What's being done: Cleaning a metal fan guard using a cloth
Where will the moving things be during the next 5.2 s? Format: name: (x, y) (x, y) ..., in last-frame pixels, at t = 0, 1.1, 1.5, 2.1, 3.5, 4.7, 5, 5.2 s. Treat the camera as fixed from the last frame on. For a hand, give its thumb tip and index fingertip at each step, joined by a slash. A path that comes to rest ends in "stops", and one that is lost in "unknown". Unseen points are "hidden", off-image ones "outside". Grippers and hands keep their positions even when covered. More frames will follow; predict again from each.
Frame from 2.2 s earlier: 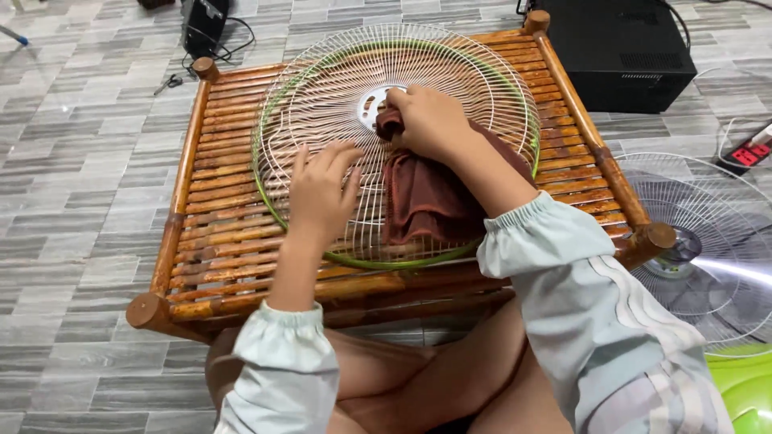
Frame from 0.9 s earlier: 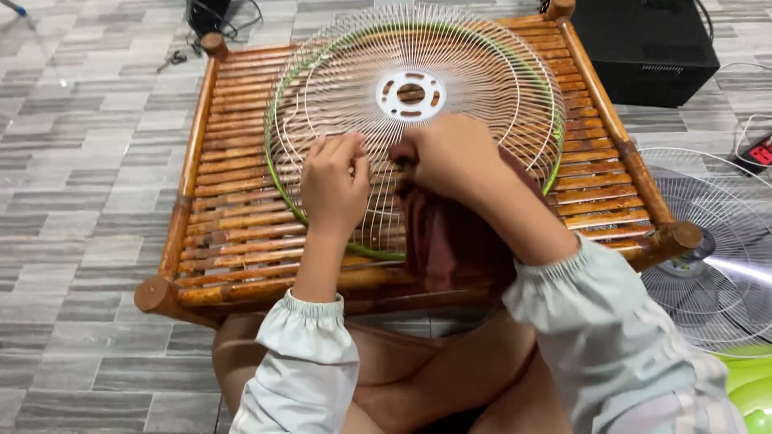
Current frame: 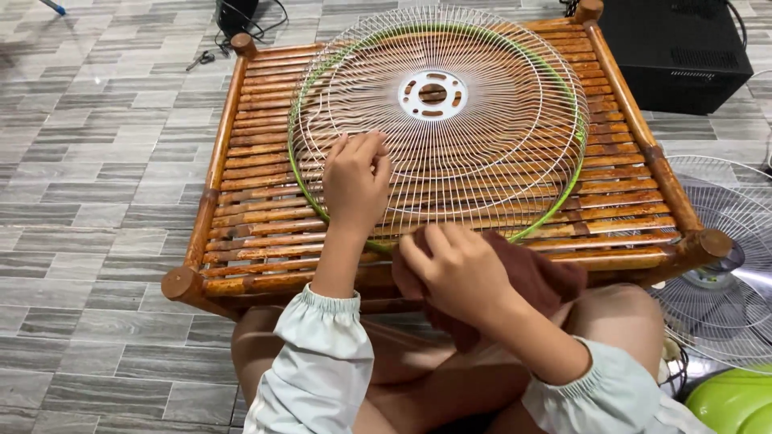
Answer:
brown cloth: (513, 277) (467, 204) (465, 224) (455, 206) (476, 267) (442, 184) (458, 202) (441, 160)
right hand: (424, 252)/(407, 232) (443, 133)/(447, 117) (426, 147)/(442, 130) (432, 130)/(437, 111) (416, 242)/(401, 230) (426, 109)/(428, 100) (444, 125)/(446, 114) (432, 85)/(431, 77)

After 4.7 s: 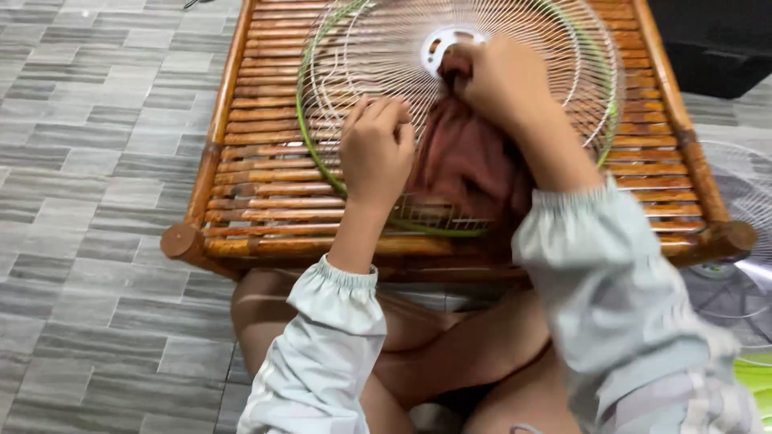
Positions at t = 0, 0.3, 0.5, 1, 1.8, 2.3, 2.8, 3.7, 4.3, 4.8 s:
brown cloth: (468, 162) (484, 181) (467, 135) (516, 207) (530, 222) (502, 206) (500, 187) (483, 204) (531, 217) (524, 251)
left hand: (402, 122)/(410, 112) (403, 130)/(411, 125) (401, 129)/(409, 124) (402, 129)/(410, 125) (404, 129)/(412, 127) (407, 127)/(412, 127) (407, 127)/(412, 128) (411, 132)/(417, 127) (401, 122)/(412, 125) (396, 126)/(403, 125)
right hand: (459, 76)/(462, 66) (477, 95)/(479, 84) (467, 50)/(466, 41) (500, 125)/(499, 119) (508, 145)/(513, 137) (488, 120)/(494, 118) (479, 101)/(481, 97) (461, 117)/(476, 103) (527, 140)/(535, 122) (488, 196)/(498, 160)

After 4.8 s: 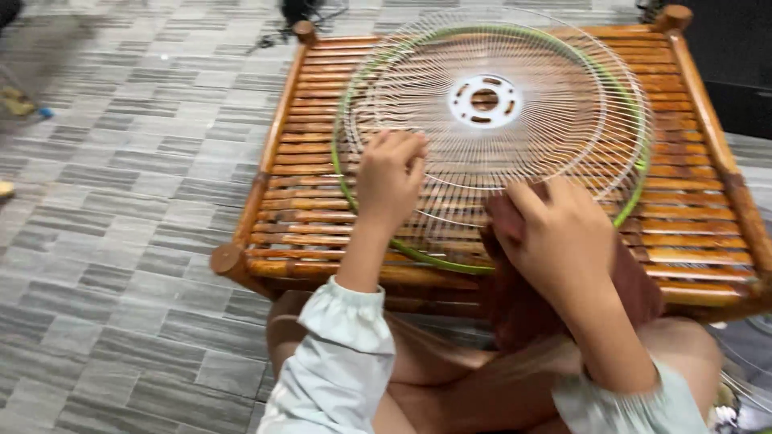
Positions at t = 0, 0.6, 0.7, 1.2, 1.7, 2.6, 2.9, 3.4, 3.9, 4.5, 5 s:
brown cloth: (537, 283) (515, 220) (524, 242) (513, 199) (490, 304) (532, 294) (486, 279) (532, 277) (540, 245) (532, 233) (526, 311)
left hand: (417, 158)/(424, 157) (413, 159)/(420, 161) (415, 158)/(423, 158) (416, 152)/(427, 151) (417, 152)/(426, 151) (419, 158)/(431, 151) (421, 160)/(430, 159) (419, 153)/(431, 158) (417, 148)/(428, 142) (420, 154)/(428, 153) (418, 152)/(428, 152)
right hand: (503, 227)/(513, 193) (493, 144)/(509, 128) (495, 168)/(509, 155) (490, 125)/(499, 103) (493, 256)/(489, 228) (463, 287)/(451, 271) (470, 226)/(470, 206) (524, 226)/(530, 214) (493, 176)/(501, 158) (493, 165)/(509, 141) (505, 277)/(510, 256)

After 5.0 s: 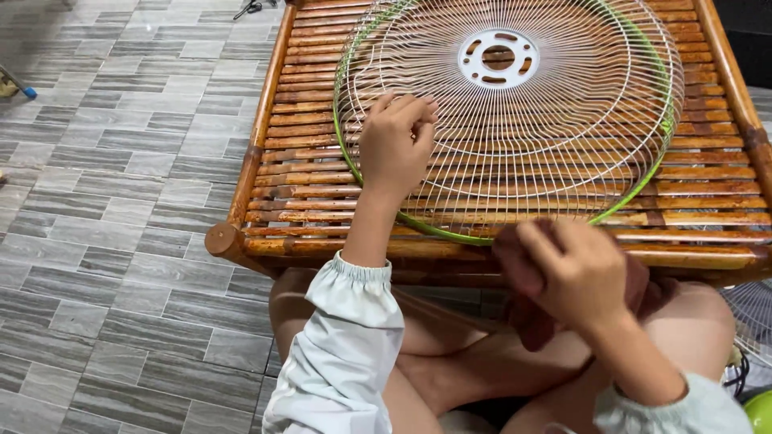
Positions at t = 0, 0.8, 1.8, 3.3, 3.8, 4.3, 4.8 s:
brown cloth: (543, 283) (556, 243) (559, 251) (547, 196) (547, 194) (546, 198) (538, 181)
right hand: (520, 249)/(525, 227) (494, 177)/(492, 156) (503, 253)/(500, 233) (511, 116)/(519, 89) (513, 112)/(521, 85) (517, 115)/(532, 78) (512, 107)/(521, 79)

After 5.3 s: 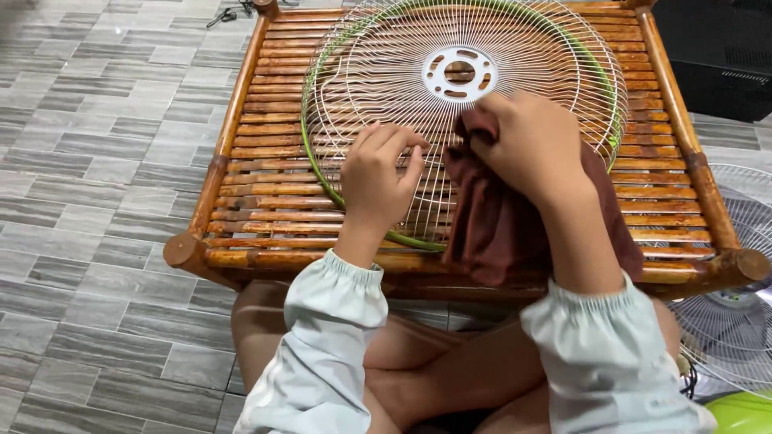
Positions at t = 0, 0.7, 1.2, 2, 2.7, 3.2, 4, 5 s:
brown cloth: (509, 215) (496, 180) (506, 209) (511, 210) (517, 271) (488, 241) (604, 189) (531, 215)
white wire fan guard with green rim: (460, 87) (457, 85) (456, 87) (459, 86) (461, 98) (462, 97) (473, 98) (471, 97)
right hand: (476, 144)/(489, 122) (468, 104)/(475, 88) (481, 131)/(493, 116) (486, 131)/(493, 114) (467, 247)/(475, 231) (460, 169)/(465, 139) (609, 144)/(634, 102) (493, 156)/(488, 134)

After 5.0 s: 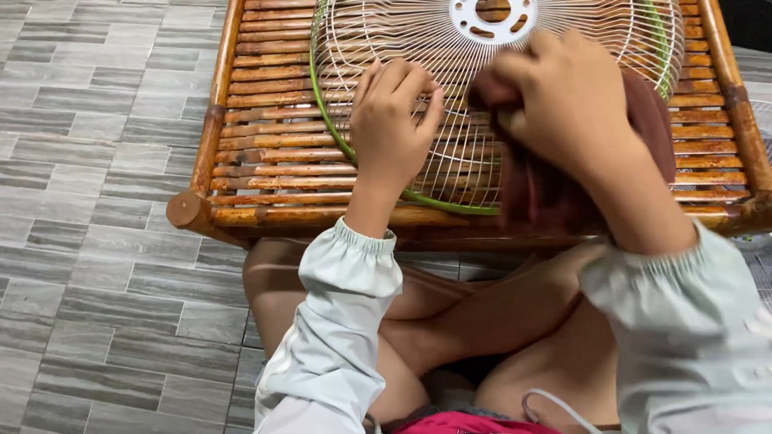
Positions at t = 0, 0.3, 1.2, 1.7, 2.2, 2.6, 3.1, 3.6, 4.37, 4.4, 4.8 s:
brown cloth: (555, 163) (562, 191) (564, 213) (550, 178) (536, 229) (570, 252) (571, 168) (615, 230) (586, 180) (586, 188) (603, 210)
left hand: (435, 89)/(435, 94) (431, 92)/(434, 94) (429, 91)/(435, 93) (425, 94)/(431, 89) (426, 95)/(435, 88) (429, 99)/(431, 92) (431, 107)/(432, 102) stops
right hand: (514, 98)/(509, 72) (524, 122)/(499, 90) (486, 196)/(488, 175) (489, 122)/(484, 101) (473, 185)/(464, 164) (479, 238)/(457, 225) (512, 94)/(512, 68) (523, 246)/(522, 209) (506, 129)/(512, 87) (510, 144)/(516, 103) (531, 207)/(531, 178)

